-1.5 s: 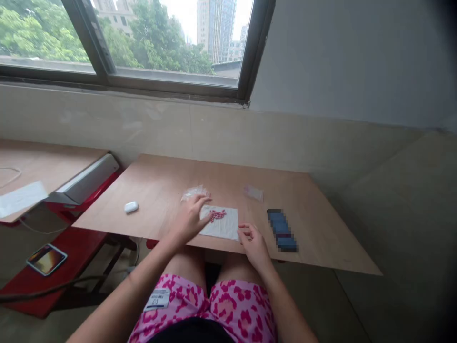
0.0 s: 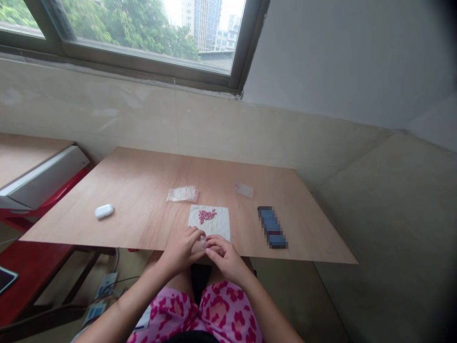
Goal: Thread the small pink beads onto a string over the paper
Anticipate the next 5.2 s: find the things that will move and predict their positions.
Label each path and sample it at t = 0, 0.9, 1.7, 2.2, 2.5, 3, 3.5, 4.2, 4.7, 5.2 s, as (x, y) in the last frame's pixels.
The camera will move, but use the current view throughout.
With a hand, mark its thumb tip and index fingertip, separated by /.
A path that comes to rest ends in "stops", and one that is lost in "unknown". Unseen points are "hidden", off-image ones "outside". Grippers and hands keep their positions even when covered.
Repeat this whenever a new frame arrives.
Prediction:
small clear zip bag: (200, 246) (191, 230) (191, 229) (189, 229) (191, 230) (190, 225) (183, 216) (192, 226) stops
left hand: (206, 249)/(205, 241) (195, 236)/(193, 223) (195, 234)/(193, 221) (196, 234)/(193, 221) (199, 237)/(197, 222) (199, 230)/(196, 217) (187, 212)/(190, 212) (199, 233)/(197, 218) stops
right hand: (207, 249)/(204, 249) (204, 226)/(202, 227) (205, 233)/(205, 230) (211, 242)/(209, 245) (227, 219)/(220, 224) (214, 205)/(209, 213) (219, 216)/(215, 213) (204, 218)/(202, 218) (215, 215)/(213, 213) (209, 213)/(208, 215)

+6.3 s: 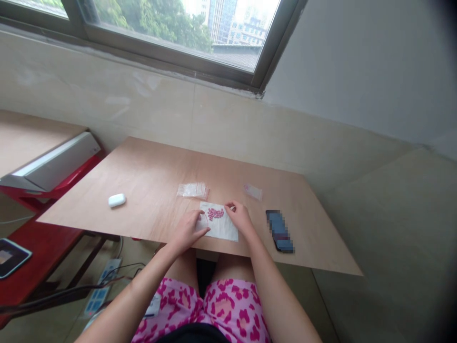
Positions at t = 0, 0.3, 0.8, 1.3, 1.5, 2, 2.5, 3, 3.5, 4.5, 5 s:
small clear zip bag: (202, 222) (203, 222) (216, 211) (213, 211) (214, 210) (211, 211) (207, 210) (208, 209) (207, 210) (207, 206) (209, 207)
left hand: (207, 228)/(206, 214) (208, 228)/(206, 214) (210, 224)/(204, 206) (210, 222)/(210, 221) (209, 221)/(209, 220) (204, 217)/(201, 216) (199, 214)/(198, 215) (198, 213)/(197, 214) (199, 213)/(197, 215) (200, 215)/(197, 215) (203, 214)/(201, 213)
right hand: (226, 207)/(223, 207) (210, 215)/(207, 216) (226, 211)/(225, 214) (226, 215)/(223, 216) (226, 216)/(224, 214) (227, 217)/(224, 218) (224, 217)/(220, 216) (225, 215)/(223, 217) (222, 205)/(219, 206) (220, 204)/(218, 204) (219, 207)/(215, 204)

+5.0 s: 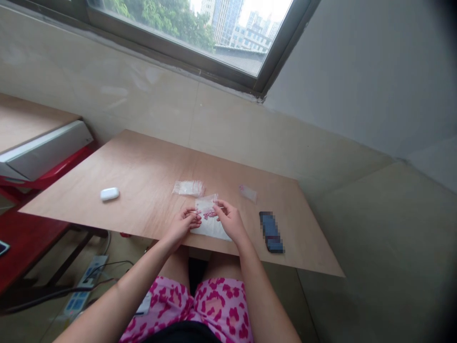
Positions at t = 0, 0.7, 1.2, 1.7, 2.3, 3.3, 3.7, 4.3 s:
small clear zip bag: (206, 205) (208, 206) (208, 207) (207, 209) (203, 208) (206, 209) (210, 216) (218, 250)
left hand: (200, 212)/(197, 211) (203, 216)/(204, 217) (201, 214)/(204, 215) (197, 212)/(203, 213) (192, 210)/(195, 212) (197, 211)/(200, 214) (204, 213)/(202, 203) (220, 245)/(219, 247)
right hand: (217, 205)/(213, 202) (219, 209)/(216, 200) (218, 211)/(216, 202) (218, 213)/(216, 206) (217, 218)/(216, 216) (217, 210)/(212, 206) (218, 222)/(216, 216) (222, 244)/(220, 247)

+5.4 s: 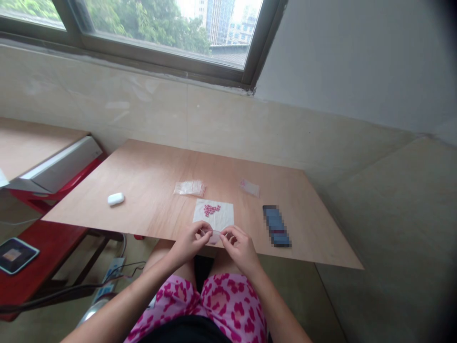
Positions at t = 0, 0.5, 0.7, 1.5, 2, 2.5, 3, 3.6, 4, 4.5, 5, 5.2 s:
small clear zip bag: (215, 238) (216, 241) (216, 242) (216, 243) (216, 242) (215, 241) (217, 238) (217, 236) (217, 235) (214, 246) (210, 244) (209, 250)
right hand: (222, 236)/(221, 238) (219, 240)/(217, 243) (219, 240)/(217, 244) (219, 240)/(217, 245) (221, 241)/(221, 246) (224, 239)/(223, 244) (226, 237)/(224, 242) (229, 235)/(227, 240) (227, 236)/(227, 240) (219, 240)/(223, 250) (216, 244)/(221, 254) (215, 245)/(220, 255)

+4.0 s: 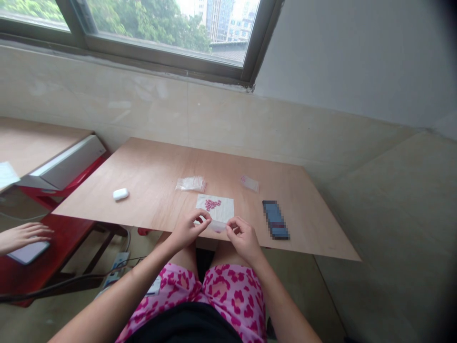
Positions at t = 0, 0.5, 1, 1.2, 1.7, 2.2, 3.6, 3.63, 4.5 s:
small clear zip bag: (218, 227) (215, 237) (211, 235) (210, 240) (238, 195) (251, 182) stops
left hand: (210, 220)/(210, 222) (214, 225)/(214, 229) (210, 220)/(209, 224) (210, 222)/(211, 226) (202, 212)/(202, 203) (192, 198)/(192, 198) (207, 238)/(210, 226) (207, 238)/(210, 226) (214, 238)/(213, 221)
right hand: (227, 227)/(227, 231) (219, 231)/(224, 240) (216, 235)/(222, 244) (216, 235)/(220, 245) (246, 193)/(247, 194) (254, 197)/(258, 192) (207, 236)/(208, 235) (207, 236)/(207, 236) (207, 238)/(203, 229)

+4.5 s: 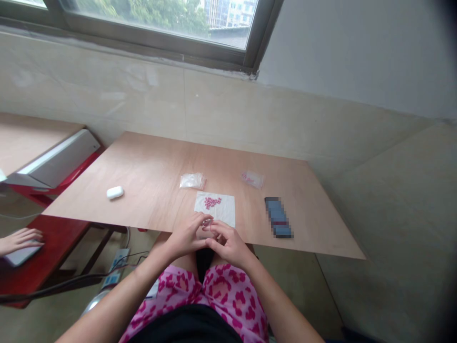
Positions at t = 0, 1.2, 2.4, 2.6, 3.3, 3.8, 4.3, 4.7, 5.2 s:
small clear zip bag: (206, 232) (206, 230) (201, 223) (198, 220) (197, 218) stops
left hand: (213, 240)/(212, 222) (207, 233)/(211, 217) (208, 232)/(207, 215) (205, 228)/(206, 213) (204, 223)/(204, 208) stops
right hand: (206, 241)/(202, 231) (207, 241)/(203, 222) (223, 212)/(221, 212) (221, 204)/(218, 203) (220, 204)/(218, 205) (222, 203)/(218, 203) (222, 207)/(220, 204) (214, 204)/(212, 205) (224, 201)/(221, 199)

